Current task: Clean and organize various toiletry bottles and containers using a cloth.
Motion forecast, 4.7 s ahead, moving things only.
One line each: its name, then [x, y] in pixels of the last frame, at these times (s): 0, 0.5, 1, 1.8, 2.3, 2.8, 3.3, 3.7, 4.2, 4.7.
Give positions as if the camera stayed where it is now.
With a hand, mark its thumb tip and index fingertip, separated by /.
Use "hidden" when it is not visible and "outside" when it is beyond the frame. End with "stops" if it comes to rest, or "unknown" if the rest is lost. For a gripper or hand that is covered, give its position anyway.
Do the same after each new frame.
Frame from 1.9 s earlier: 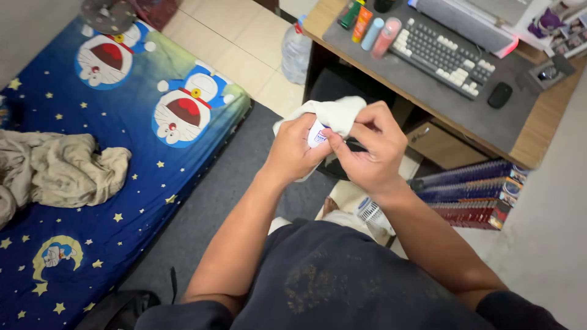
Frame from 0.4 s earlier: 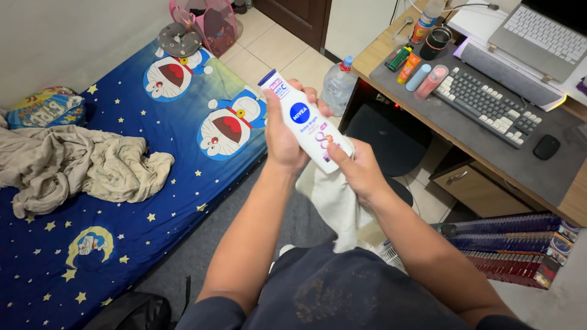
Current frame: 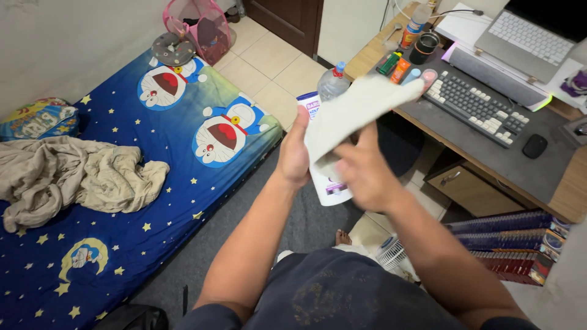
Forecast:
white Nivea lotion bottle with blue cap: [323, 160] [324, 157] [305, 154] [321, 172] [319, 155] [321, 147] [315, 146] [318, 141] [312, 133] [313, 129]
white cleaning cloth: [353, 108] [351, 166] [323, 164] [330, 138] [333, 180] [326, 183] [333, 182] [333, 180] [328, 159] [328, 157]
left hand: [299, 109]/[338, 111] [305, 112]/[332, 122] [284, 117]/[312, 122] [306, 121]/[335, 125] [305, 125]/[326, 118] [314, 128]/[323, 112] [315, 135]/[331, 131] [299, 126]/[337, 135] [291, 117]/[327, 119] [294, 112]/[329, 114]
right hand: [337, 161]/[325, 141] [344, 158]/[340, 133] [322, 185]/[315, 173] [329, 156]/[323, 140] [331, 147]/[328, 128] [328, 161]/[323, 145] [332, 162]/[328, 145] [327, 175]/[322, 159] [311, 183]/[309, 169] [315, 183]/[314, 169]

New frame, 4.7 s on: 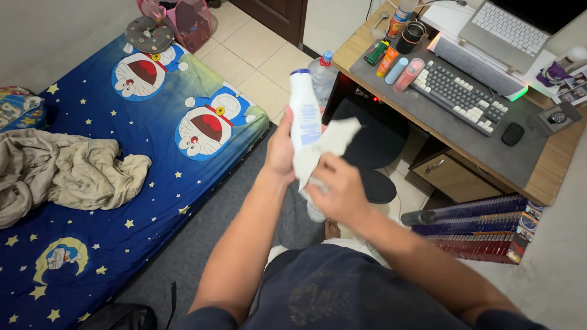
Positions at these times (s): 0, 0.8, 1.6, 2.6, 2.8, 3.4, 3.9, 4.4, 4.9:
white Nivea lotion bottle with blue cap: [305, 124] [321, 141] [318, 127] [299, 125] [314, 127] [321, 129] [328, 150] [370, 155] [367, 131]
white cleaning cloth: [323, 154] [353, 132] [339, 177] [331, 142] [340, 143] [382, 164] [371, 154] [391, 169] [385, 165]
left hand: [285, 107]/[321, 108] [320, 130]/[332, 115] [313, 116]/[319, 107] [284, 120]/[318, 112] [286, 117]/[314, 113] [303, 113]/[321, 100] [341, 138]/[335, 131] [370, 171]/[374, 159] [369, 142]/[366, 132]
right hand: [310, 181]/[309, 167] [359, 122]/[348, 102] [339, 162]/[334, 147] [318, 165]/[315, 150] [336, 158]/[332, 144] [385, 139]/[384, 135] [406, 125]/[378, 136] [400, 165]/[399, 168] [405, 144]/[408, 133]

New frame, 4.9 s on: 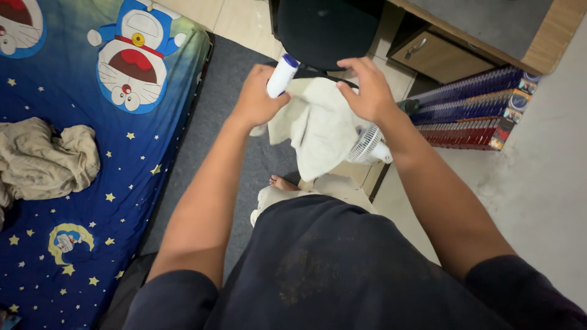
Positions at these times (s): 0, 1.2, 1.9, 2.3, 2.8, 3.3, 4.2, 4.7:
white Nivea lotion bottle with blue cap: [282, 77] outside outside outside outside outside outside outside
left hand: [289, 95]/[281, 78] outside outside outside outside outside outside outside
right hand: [339, 84]/[341, 65] outside outside outside outside outside outside outside

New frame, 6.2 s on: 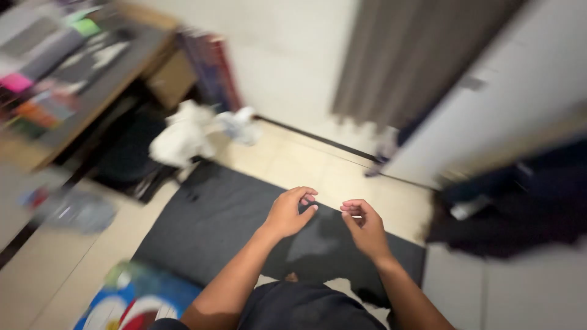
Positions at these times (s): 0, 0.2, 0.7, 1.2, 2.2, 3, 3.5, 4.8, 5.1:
pink Glad2Glow bottle: hidden [47, 99] [47, 99] [47, 99] [57, 99] [91, 50] [159, 58] [466, 267] [452, 306]
left hand: [314, 208]/[315, 194] [249, 215]/[247, 203] [186, 191]/[179, 184] [109, 134]/[100, 128] [51, 100]/[41, 88] [77, 37]/[96, 29] [149, 37]/[196, 37] [509, 243]/outside [501, 294]/outside
right hand: [344, 214]/[345, 206] [284, 214]/[282, 206] [210, 175]/[207, 171] [136, 117]/[133, 115] [77, 112]/[71, 102] [104, 68]/[111, 64] [176, 87]/[185, 84] [419, 298]/[434, 289] [400, 315]/[423, 315]

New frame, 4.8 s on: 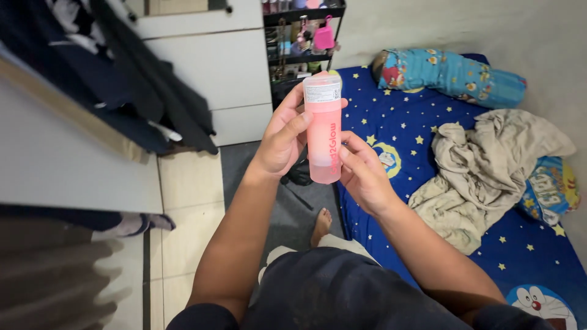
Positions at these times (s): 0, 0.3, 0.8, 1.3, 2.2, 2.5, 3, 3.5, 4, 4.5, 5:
pink Glad2Glow bottle: [324, 129] [342, 128] [356, 100] [348, 96] [324, 67] [317, 66] [311, 61] [311, 55] hidden hidden hidden
left hand: [309, 113]/[323, 76] [326, 112]/[339, 86] [348, 99]/[351, 75] [349, 85]/[349, 74] [322, 75]/[319, 60] [315, 74]/[315, 58] [316, 72]/[312, 47] [284, 156]/[275, 144] [243, 274]/[227, 272] outside outside
right hand: [344, 148]/[331, 142] [350, 155]/[341, 144] [347, 130]/[347, 115] [346, 102]/[342, 96] [316, 83]/[323, 69] [311, 81]/[317, 67] [305, 79]/[311, 64] [309, 135]/[309, 124] [258, 233]/[247, 227] outside outside

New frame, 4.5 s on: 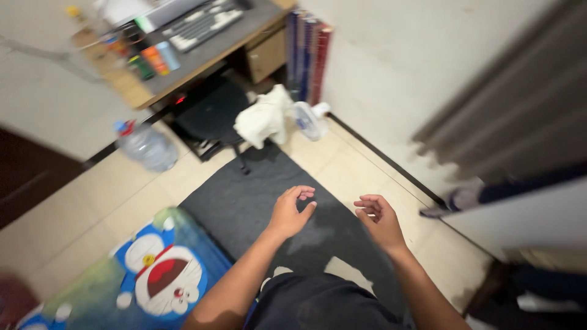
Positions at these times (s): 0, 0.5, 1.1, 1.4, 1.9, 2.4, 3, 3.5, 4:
light blue cylindrical bottle: [168, 56] [168, 56] [168, 56] [168, 56] [168, 61] [237, 43] [337, 129] [405, 232] outside
left hand: [313, 204]/[312, 191] [224, 154]/[218, 148] [163, 88]/[159, 85] [146, 83]/[143, 80] [145, 71]/[141, 67] [219, 36]/[225, 33] [318, 109]/[330, 112] [392, 208]/[407, 214] outside
right hand: [358, 212]/[361, 199] [265, 145]/[263, 136] [181, 71]/[180, 68] [156, 51]/[152, 40] [159, 51]/[158, 42] [228, 21]/[235, 15] [325, 122]/[341, 118] [393, 230]/[416, 232] outside

